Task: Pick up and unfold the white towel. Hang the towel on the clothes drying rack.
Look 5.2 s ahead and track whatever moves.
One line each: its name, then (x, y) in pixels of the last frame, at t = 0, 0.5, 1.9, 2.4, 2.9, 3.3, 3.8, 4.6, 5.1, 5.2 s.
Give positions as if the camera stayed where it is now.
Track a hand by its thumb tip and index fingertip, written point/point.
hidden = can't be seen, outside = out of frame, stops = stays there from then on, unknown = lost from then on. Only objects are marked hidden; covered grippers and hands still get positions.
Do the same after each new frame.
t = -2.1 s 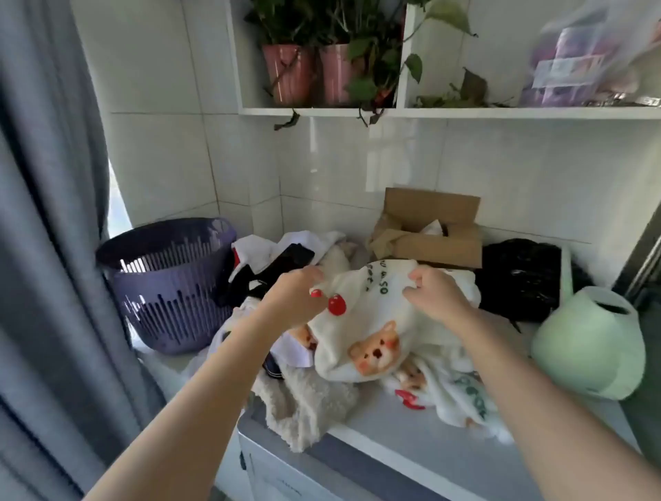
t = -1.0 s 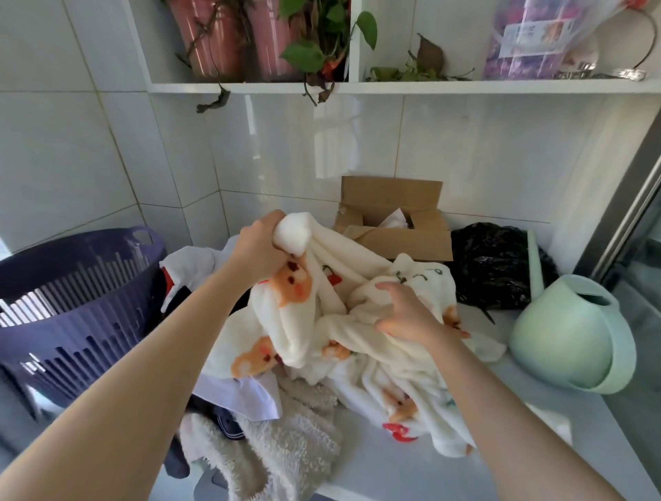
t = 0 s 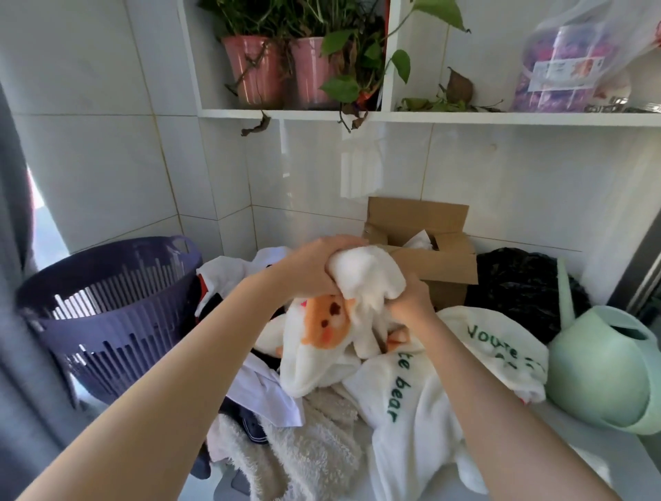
white towel with small bear and cherry print: (336, 310) (332, 269) outside hidden hidden hidden hidden hidden hidden hidden
left hand: (347, 292)/(364, 241) (311, 210)/(311, 208) unknown
right hand: (375, 286)/(380, 294) (363, 260)/(364, 221) outside unknown

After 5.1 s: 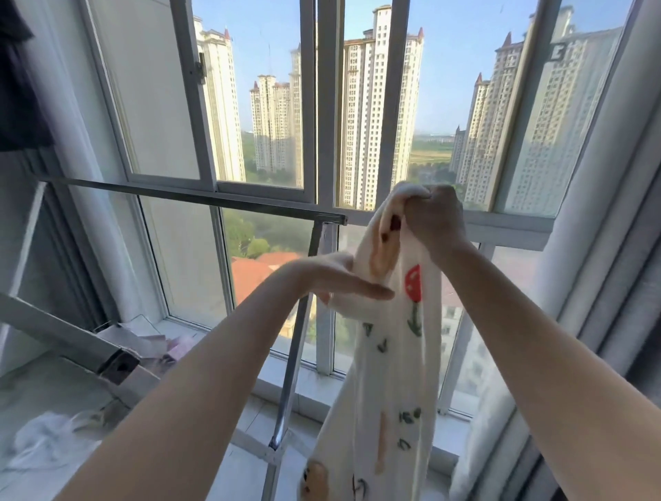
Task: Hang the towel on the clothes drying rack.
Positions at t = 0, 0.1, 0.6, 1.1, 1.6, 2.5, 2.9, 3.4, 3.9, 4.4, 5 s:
white towel with small bear and cherry print: (382, 351) (387, 346) (345, 345) (228, 292) (135, 246) outside (93, 368) (37, 408) outside (8, 373) outside
left hand: (387, 298)/(379, 283) (378, 325)/(369, 311) (332, 200)/(334, 206) (239, 253)/(245, 228) (111, 238)/(117, 237) outside outside outside outside outside outside
right hand: (408, 197)/(392, 209) (423, 187)/(399, 191) (355, 233)/(355, 229) (256, 150)/(243, 152) (176, 122)/(154, 111) outside (12, 448)/(43, 444) outside (19, 390)/(51, 391) (36, 391)/(79, 382) outside

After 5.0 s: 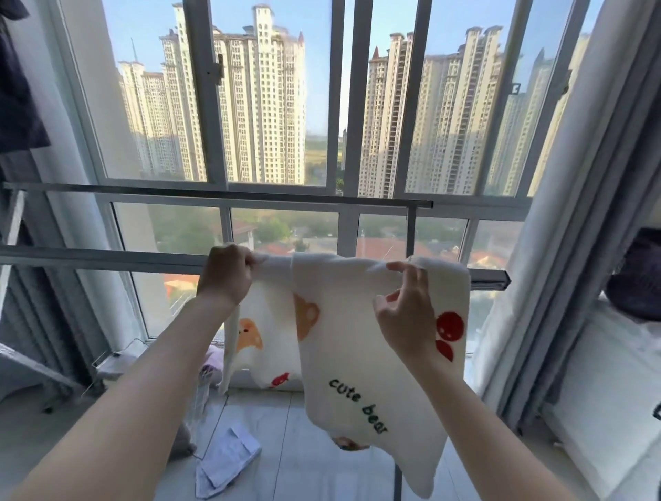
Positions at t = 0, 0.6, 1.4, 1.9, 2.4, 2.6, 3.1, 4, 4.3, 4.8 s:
white towel with small bear and cherry print: (346, 341) (281, 350) (292, 339) (273, 347) (161, 323) (140, 329) (123, 326) (117, 334) (118, 335) (152, 336)
left hand: (243, 258)/(253, 256) (124, 342)/(123, 331) (134, 239)/(141, 244) (122, 242)/(112, 258) outside outside (187, 241)/(196, 245) (188, 264)/(202, 255) (177, 256)/(176, 255) (219, 258)/(220, 255)
right hand: (383, 299)/(385, 266) (277, 301)/(274, 266) (258, 266)/(258, 247) (224, 256)/(230, 246) (115, 230)/(120, 232) (70, 250)/(78, 251) (244, 212)/(238, 220) (207, 250)/(195, 259) (303, 223)/(303, 232) (321, 281)/(320, 297)

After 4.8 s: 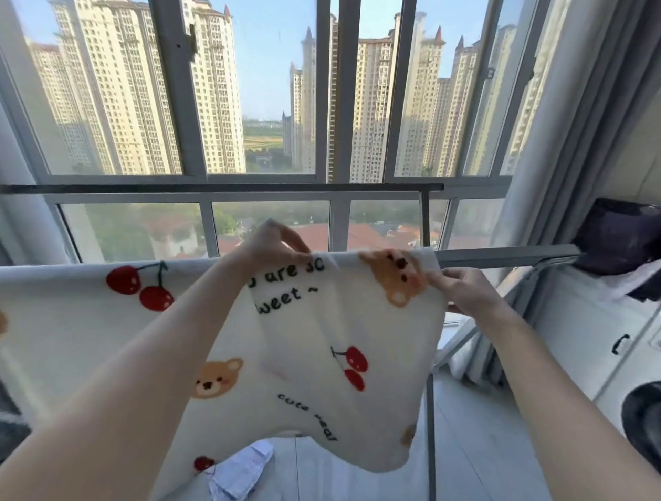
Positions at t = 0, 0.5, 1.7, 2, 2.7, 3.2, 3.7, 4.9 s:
white towel with small bear and cherry print: (243, 356) (249, 355) (285, 353) (260, 349) (172, 377) (143, 370) (214, 352) (251, 350)
left hand: (314, 259)/(313, 256) (327, 263)/(325, 252) (86, 266)/(90, 269) (13, 311)/outside outside (67, 231)/(79, 226) (308, 246)/(307, 247) (333, 253)/(338, 251)
right hand: (424, 273)/(423, 289) (434, 259)/(438, 280) (366, 210)/(365, 216) (199, 224)/(204, 227) (114, 232)/(122, 240) (294, 201)/(296, 210) (424, 261)/(398, 276) (351, 237)/(351, 246)

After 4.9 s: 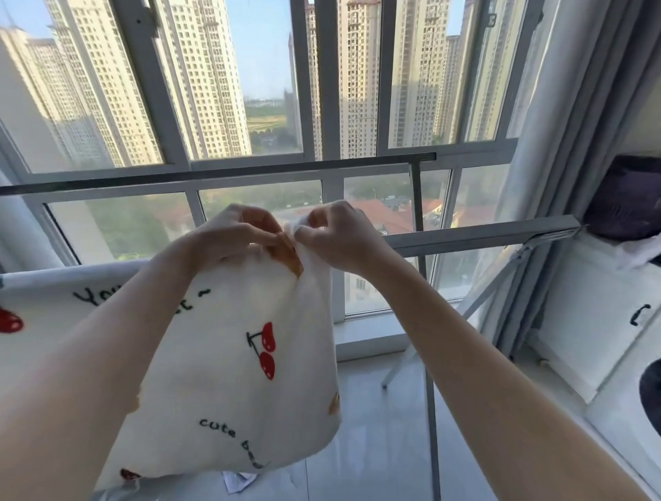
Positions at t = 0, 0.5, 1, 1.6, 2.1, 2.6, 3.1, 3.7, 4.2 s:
white towel with small bear and cherry print: (186, 362) (186, 358) (186, 364) (180, 365) (182, 372) (194, 365) (187, 362) (126, 374) (56, 384)
left hand: (281, 244)/(285, 243) (292, 251)/(293, 248) (299, 265)/(303, 252) (302, 249)/(307, 241) (300, 249)/(295, 245) (315, 240)/(306, 246) (191, 239)/(188, 237) outside outside
right hand: (292, 226)/(299, 236) (326, 219)/(343, 241) (363, 215)/(368, 217) (352, 264)/(360, 288) (340, 228)/(368, 250) (372, 218)/(388, 229) (261, 232)/(265, 220) outside outside

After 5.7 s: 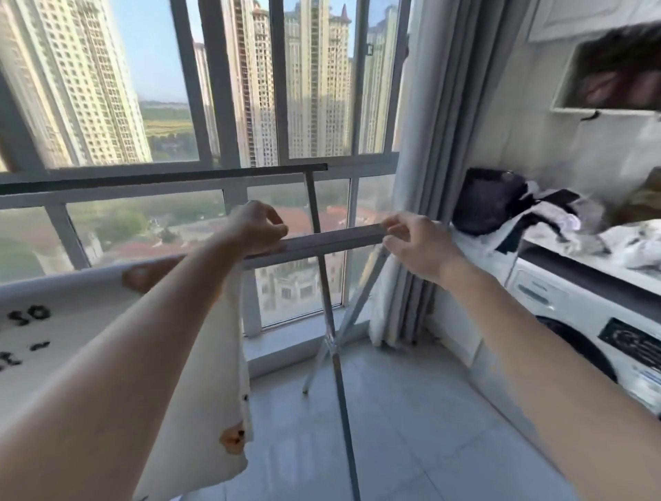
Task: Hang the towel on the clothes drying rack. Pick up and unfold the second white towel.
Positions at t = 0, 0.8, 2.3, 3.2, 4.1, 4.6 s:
white towel with large green lettering: (635, 243) (635, 243) outside (659, 261) (618, 231) (533, 220)
left hand: (287, 226)/(285, 229) (569, 195)/(577, 199) (636, 216)/(635, 215) (652, 234)/(646, 232) (605, 198)/(592, 205) (507, 181)/(502, 185)
right hand: (383, 235)/(378, 222) (623, 203)/(622, 202) outside outside (658, 181)/outside (552, 166)/(553, 178)

